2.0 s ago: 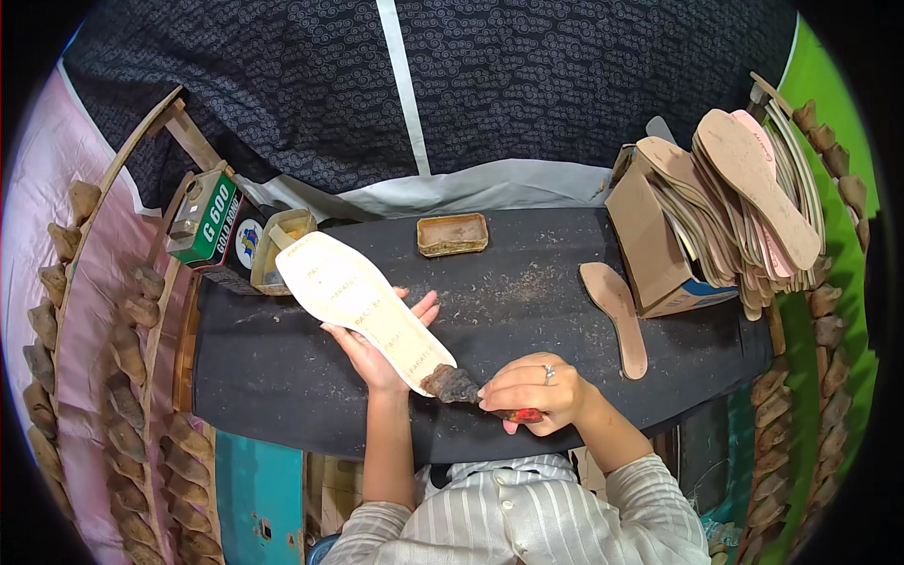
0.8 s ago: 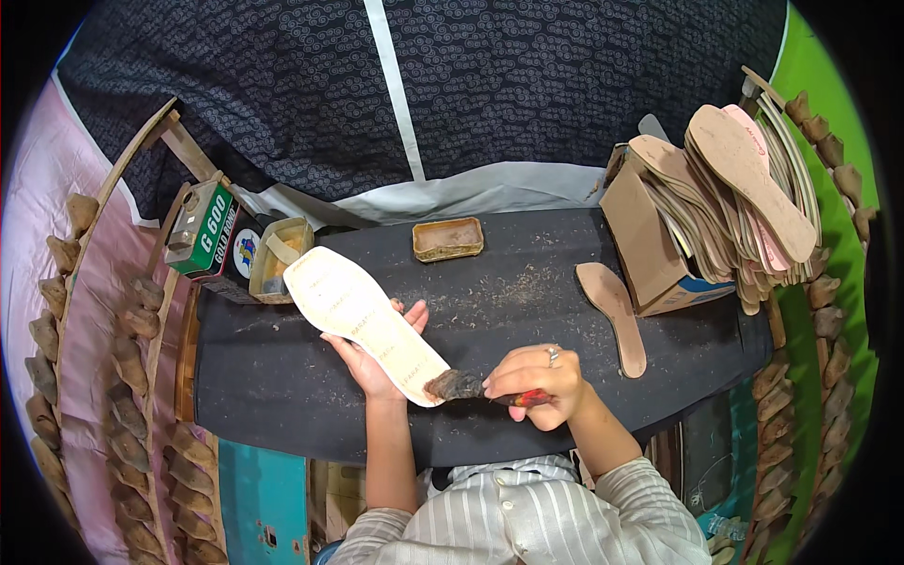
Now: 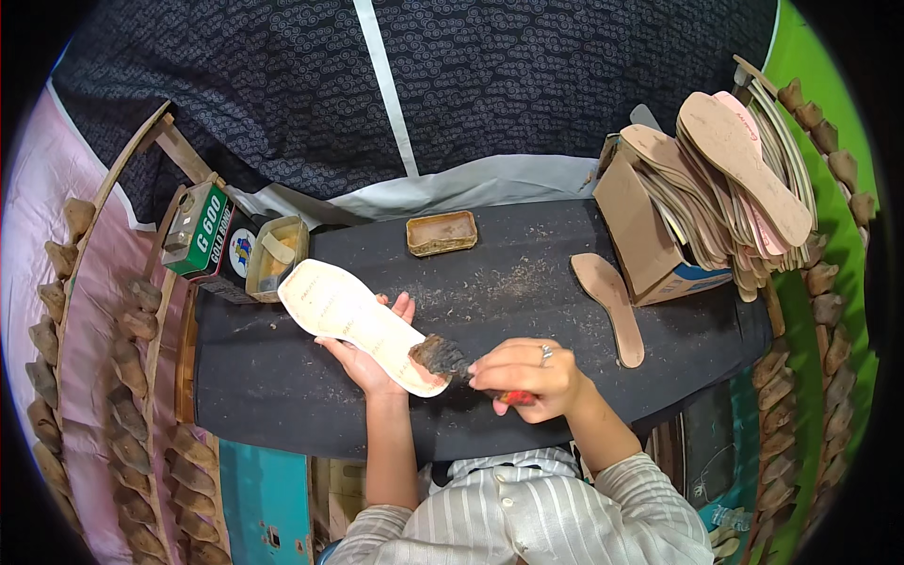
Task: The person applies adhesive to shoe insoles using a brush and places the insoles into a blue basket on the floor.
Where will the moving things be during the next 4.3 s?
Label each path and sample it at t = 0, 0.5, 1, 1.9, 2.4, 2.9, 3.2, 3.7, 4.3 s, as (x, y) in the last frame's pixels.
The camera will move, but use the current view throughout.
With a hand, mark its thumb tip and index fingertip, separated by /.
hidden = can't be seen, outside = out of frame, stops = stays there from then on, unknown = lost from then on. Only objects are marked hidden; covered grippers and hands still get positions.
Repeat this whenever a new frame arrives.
white-edged shoe insole: (362, 323) (367, 327) (363, 326) (438, 328) (431, 328) (413, 322) (427, 320) (430, 322) (419, 325)
red-handled glue brush: (472, 374) (458, 412) (509, 370) (468, 314) (467, 302) (477, 324) (472, 287) (476, 278) (471, 286)
left hand: (313, 339)/(358, 290) (316, 342)/(363, 295) (317, 345)/(365, 296) (379, 337)/(445, 307) (379, 333)/(462, 320) (360, 328)/(441, 304) (376, 323)/(456, 305) (377, 325)/(456, 312) (370, 329)/(445, 311)
right hand: (487, 403)/(483, 383) (478, 438)/(471, 423) (520, 400)/(517, 380) (483, 354)/(476, 336) (486, 342)/(480, 319) (493, 347)/(487, 327) (487, 312)/(480, 296) (490, 306)/(487, 288) (484, 309)/(480, 293)

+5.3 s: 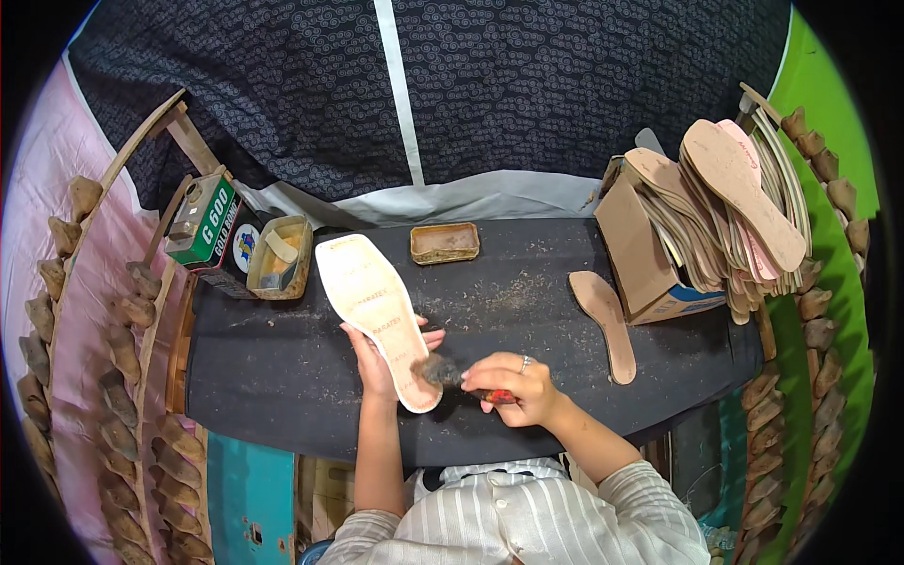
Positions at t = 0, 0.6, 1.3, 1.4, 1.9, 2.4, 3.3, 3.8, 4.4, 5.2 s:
white-edged shoe insole: (377, 319) (371, 321) (371, 315) (361, 316) (421, 323) (398, 320) (363, 314) (347, 323) (352, 337) (370, 332)
red-handled glue brush: (463, 380) (453, 363) (452, 388) (458, 404) (479, 309) (455, 376) (450, 378) (490, 301) (465, 240) (482, 243)
left hand: (339, 325)/(404, 303) (326, 330)/(379, 288) (329, 326)/(393, 291) (321, 330)/(383, 293) (369, 332)/(448, 316) (358, 329)/(428, 314) (323, 327)/(389, 298) (307, 339)/(367, 303) (310, 350)/(369, 316) (328, 344)/(388, 311)
right hand: (478, 393)/(471, 382) (471, 383)/(464, 370) (472, 412)/(464, 398) (478, 422)/(468, 411) (489, 343)/(487, 323) (469, 402)/(459, 383) (462, 399)/(454, 385) (511, 308)/(502, 297) (464, 241)/(466, 232) (505, 244)/(522, 230)

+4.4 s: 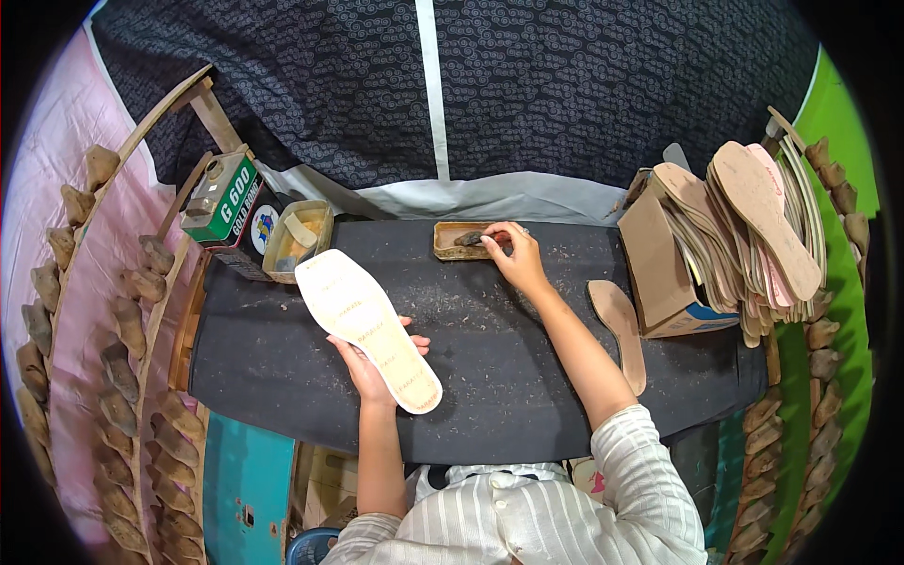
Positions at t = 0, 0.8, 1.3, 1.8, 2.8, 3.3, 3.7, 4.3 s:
white-edged shoe insole: (367, 329) (386, 325) (421, 327) (431, 365) (417, 539) outside outside (372, 557)
left hand: (324, 339)/(386, 308) (342, 334)/(406, 305) (374, 332)/(450, 321) (381, 369)/(458, 351) outside/(440, 548) outside outside outside/(386, 562)
right hand: (487, 240)/(490, 231) (527, 247)/(544, 233) (484, 310)/(478, 298) (454, 330)/(447, 328) (417, 510)/(410, 509) outside outside (371, 548)/(371, 547)

